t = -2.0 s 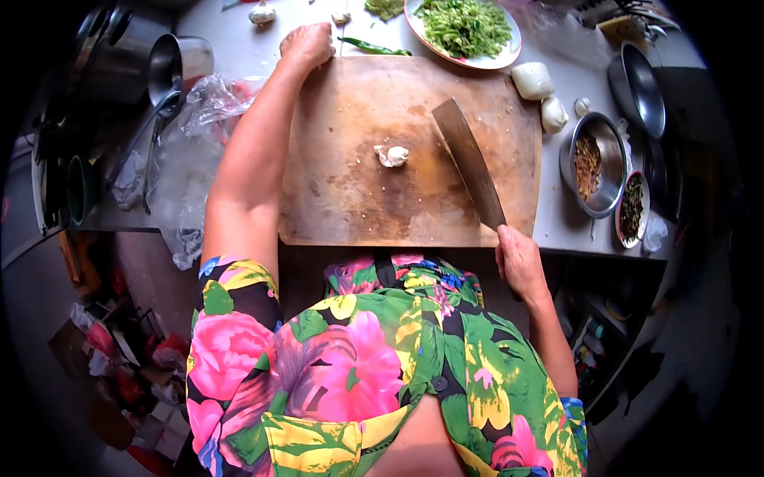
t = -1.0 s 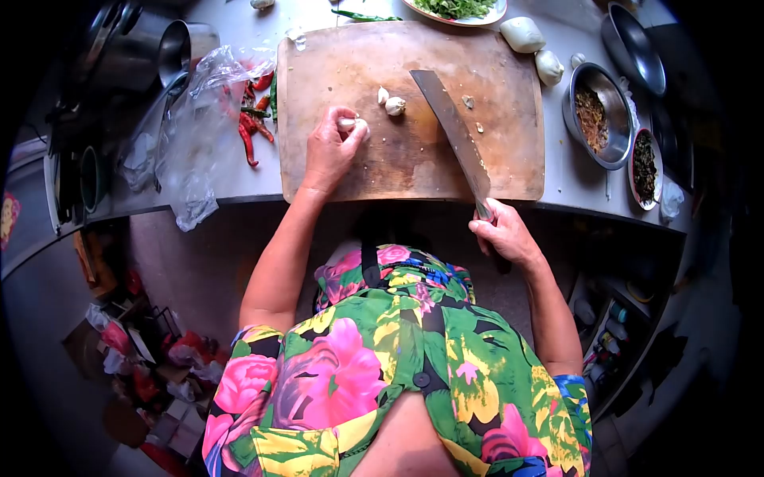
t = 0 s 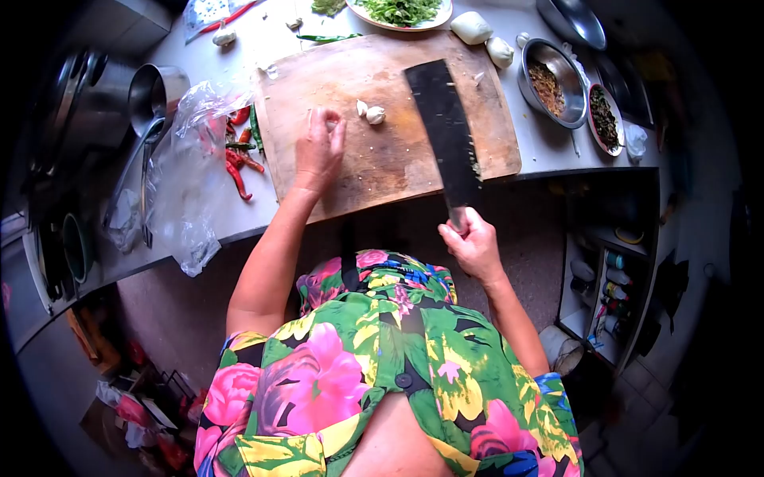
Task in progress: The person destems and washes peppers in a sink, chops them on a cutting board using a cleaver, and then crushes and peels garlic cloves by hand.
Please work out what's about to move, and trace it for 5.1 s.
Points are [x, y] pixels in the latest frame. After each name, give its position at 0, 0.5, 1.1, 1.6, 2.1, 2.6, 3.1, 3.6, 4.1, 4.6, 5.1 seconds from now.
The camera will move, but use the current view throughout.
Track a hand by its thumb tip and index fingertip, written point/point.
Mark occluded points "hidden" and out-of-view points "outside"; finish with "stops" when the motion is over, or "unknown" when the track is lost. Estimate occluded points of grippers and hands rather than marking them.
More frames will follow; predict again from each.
cleaver with dark blade: [446, 137] [496, 154] [515, 178] [480, 151] [425, 107] [435, 104] [402, 125] [432, 88] [444, 102] [441, 106] [457, 97]
large garlic clove: [320, 146] [328, 145] [328, 145] [328, 145] [328, 145] [328, 145] [334, 138] [326, 121] [319, 107] [314, 96] [314, 96]
left hand: [344, 123]/[334, 117] [426, 102]/[416, 75] [453, 79]/[453, 85] [371, 85]/[374, 88] [301, 122]/[295, 127] [359, 94]/[362, 92] [341, 146]/[339, 130] [330, 136]/[328, 122] [340, 84]/[343, 82] [329, 132]/[331, 117] [330, 135]/[332, 121]
right hand: [441, 225]/[453, 230] [462, 233]/[469, 239] [479, 243]/[483, 249] [462, 233]/[471, 240] [432, 192]/[447, 200] [434, 177]/[446, 193] [423, 188]/[444, 191] [444, 162]/[454, 185] [453, 170]/[456, 194] [444, 182]/[458, 188] [449, 179]/[458, 195]

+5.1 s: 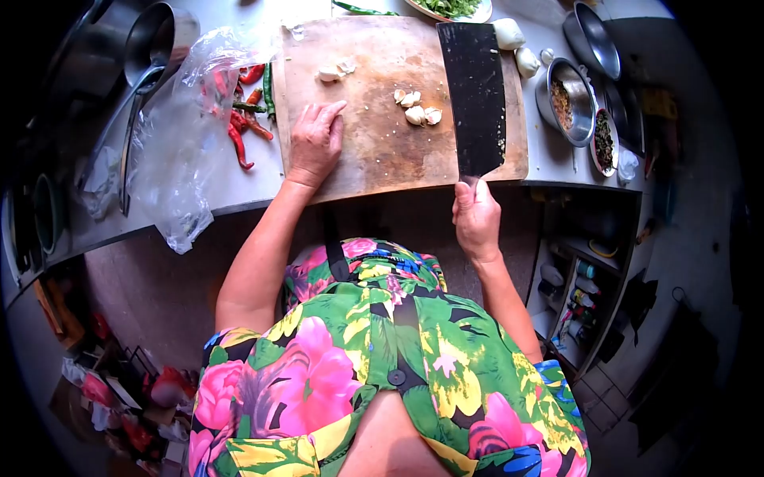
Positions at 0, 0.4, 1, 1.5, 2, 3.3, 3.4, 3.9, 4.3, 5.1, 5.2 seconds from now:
cleaver with dark blade: [475, 105] [465, 102] [459, 102] [445, 111] [487, 107] [495, 98] stops
small garlic clove: [400, 95] [400, 95] [400, 95] [400, 95] [400, 95] [398, 57] [398, 54] [374, 50] [379, 55] [389, 64] [389, 63]
left hand: [338, 118]/[343, 105] [338, 119]/[343, 105] [338, 120]/[343, 106] [338, 119]/[343, 106] [342, 121]/[345, 106] [380, 75]/[375, 80] [381, 66]/[382, 72] [369, 59]/[374, 65] [369, 69]/[370, 70] [389, 64]/[387, 63] [386, 61]/[388, 61]
right hand: [453, 182]/[456, 197] [454, 183]/[455, 203] [451, 181]/[454, 197] [440, 181]/[445, 191] [481, 165]/[492, 187] [398, 71]/[390, 71] [400, 68]/[390, 70] [431, 58]/[430, 53] [429, 70]/[426, 67] [400, 64]/[394, 69] [400, 64]/[394, 70]

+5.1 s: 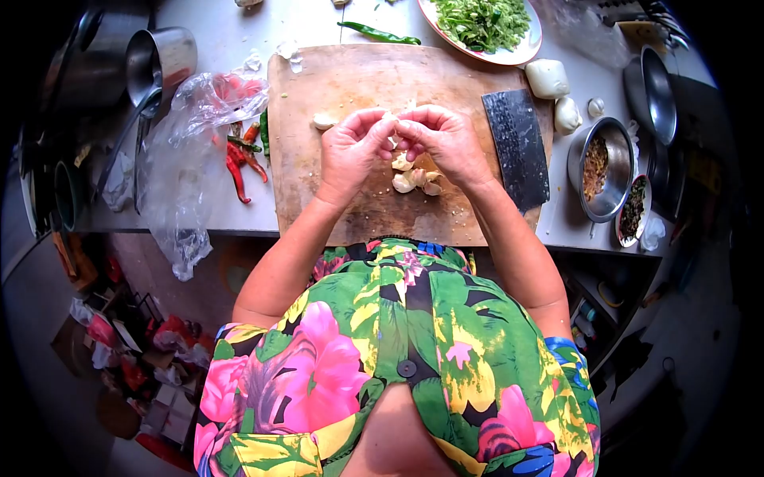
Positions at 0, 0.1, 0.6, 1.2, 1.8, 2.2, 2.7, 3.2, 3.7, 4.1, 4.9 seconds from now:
small garlic clove: [389, 117] [390, 115] [396, 121] [370, 111] stops
pale garlic clove: [401, 163] [401, 163] [401, 163] [401, 163] [401, 163] [401, 163] [401, 163] [401, 163] [405, 163] [398, 160] [396, 141]
left hand: [387, 121]/[389, 113] [384, 117]/[389, 112] [385, 120]/[399, 120] [382, 134]/[377, 114] [382, 133]/[388, 130] [382, 132]/[385, 126] [340, 126]/[344, 131] [330, 137]/[332, 150] [394, 168]/[392, 161] [398, 167]/[394, 154] [390, 145]/[389, 135]
right hand: [400, 123]/[395, 123] [400, 123]/[394, 126] [404, 126]/[401, 126] [466, 125]/[462, 134] [394, 140]/[392, 139] [394, 139]/[394, 139] [400, 126]/[401, 118] [402, 119]/[405, 135] [416, 173]/[423, 166] [408, 160]/[413, 151] [409, 135]/[406, 141]

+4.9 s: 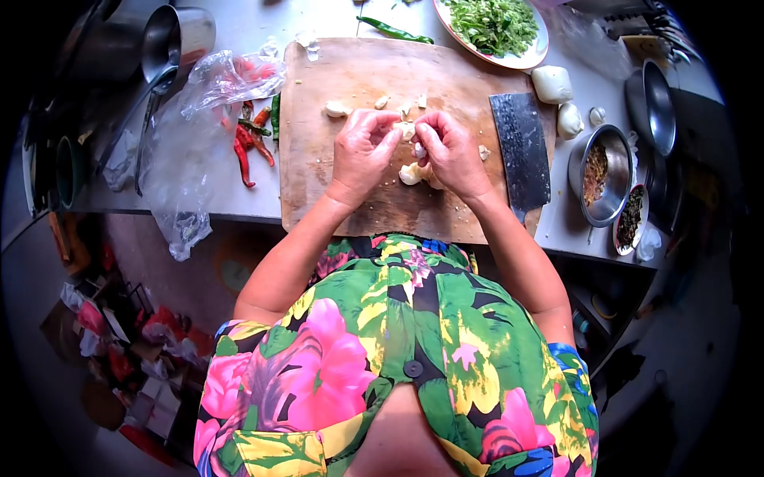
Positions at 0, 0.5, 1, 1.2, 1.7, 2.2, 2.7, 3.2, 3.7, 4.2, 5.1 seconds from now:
cluster of garlic cloves: [412, 174] [412, 174] [412, 174] [412, 174] [412, 174] [412, 174] [412, 174] [421, 169] [422, 145] [415, 130] [371, 131]
pale garlic clove: [406, 130] [407, 120] [396, 118] stops
left hand: [400, 132]/[399, 122] [398, 122]/[401, 115] [384, 116]/[393, 107] [374, 100]/[369, 82] [345, 64]/[346, 63] [497, 147]/[500, 147] [408, 170]/[405, 149] [409, 180]/[408, 161] [411, 160]/[410, 141] [414, 134]/[417, 129] [410, 157]/[412, 148]
right hand: [419, 125]/[415, 130] [425, 112]/[414, 119] [446, 110]/[437, 116] [459, 120]/[453, 124] [504, 161]/[498, 165] [500, 179]/[507, 156] [489, 172]/[501, 166] [434, 182]/[445, 180] [433, 152]/[439, 152] [430, 140]/[430, 141] [453, 153]/[450, 155]

